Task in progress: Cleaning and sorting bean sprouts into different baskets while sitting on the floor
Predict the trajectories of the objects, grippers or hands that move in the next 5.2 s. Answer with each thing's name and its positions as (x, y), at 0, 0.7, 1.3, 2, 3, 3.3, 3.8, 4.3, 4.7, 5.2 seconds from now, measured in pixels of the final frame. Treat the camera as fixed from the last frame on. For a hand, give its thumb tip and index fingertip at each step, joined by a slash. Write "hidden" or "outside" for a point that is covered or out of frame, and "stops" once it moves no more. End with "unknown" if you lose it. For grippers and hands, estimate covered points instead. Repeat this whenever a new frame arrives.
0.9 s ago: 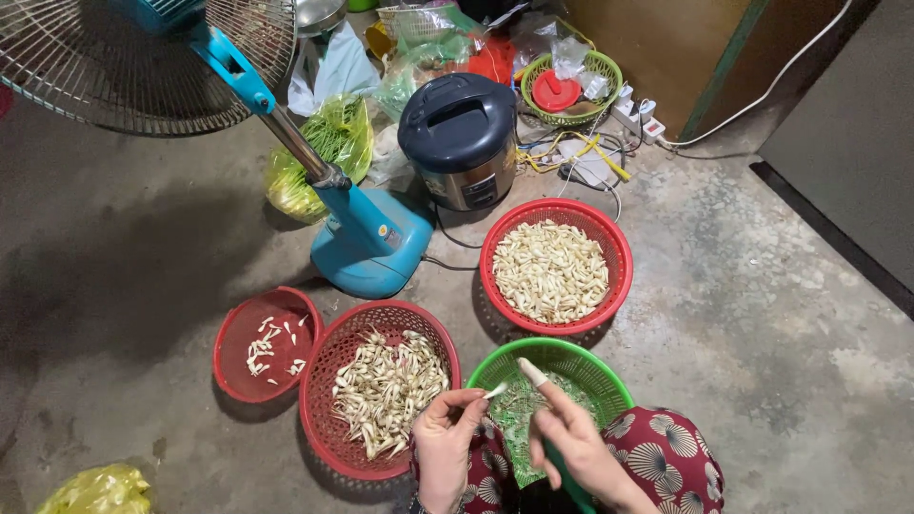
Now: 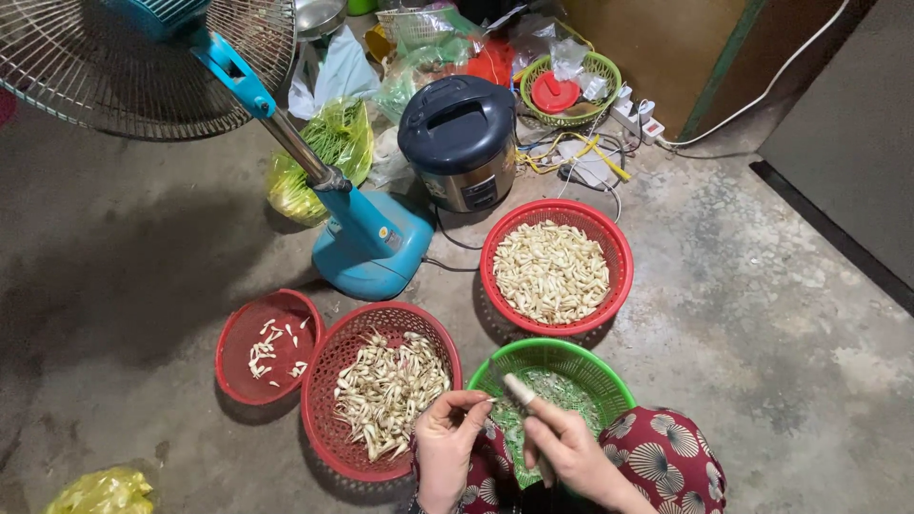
green-handled knife: (543, 454) (536, 453) (535, 444) (531, 445) (529, 450) (529, 442) (551, 453) (539, 454) (539, 457) (528, 451)
right hand: (528, 425)/(511, 380) (525, 431)/(512, 377) (535, 424)/(515, 382) (528, 430)/(507, 392) (519, 434)/(518, 367) (520, 437)/(509, 377) (539, 413)/(528, 362) (528, 425)/(516, 374) (525, 428)/(508, 384) (516, 431)/(507, 373)

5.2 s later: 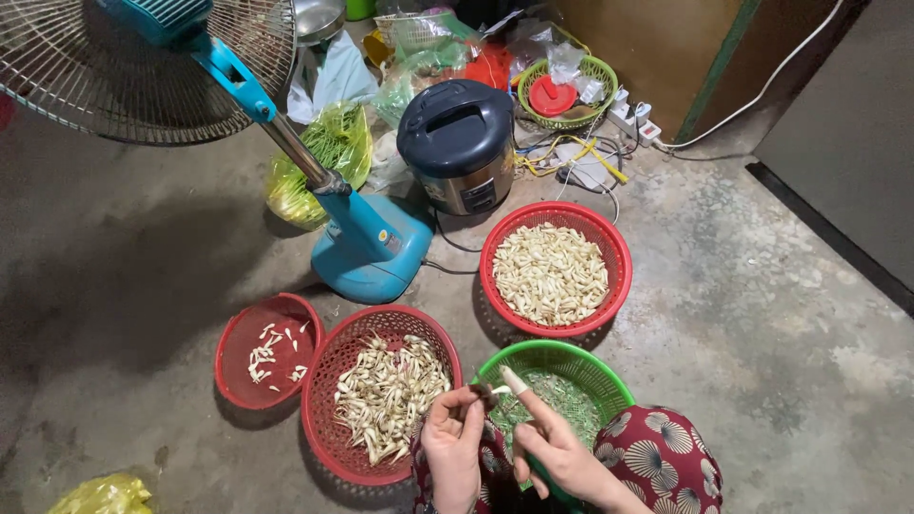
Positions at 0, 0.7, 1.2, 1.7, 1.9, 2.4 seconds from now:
green-handled knife: (528, 451) (549, 451) (520, 441) (534, 439) (535, 442) (527, 450)
white sprout: (498, 390) (487, 390) (471, 386) hidden hidden hidden
left hand: (482, 411)/(474, 397) (472, 405)/(468, 394) (480, 406)/(475, 374) (488, 418)/(483, 382) (485, 411)/(491, 388) (488, 423)/(489, 415)
right hand: (516, 431)/(507, 374) (533, 409)/(520, 372) (514, 438)/(494, 394) (528, 424)/(509, 389) (529, 424)/(510, 392) (521, 436)/(503, 390)

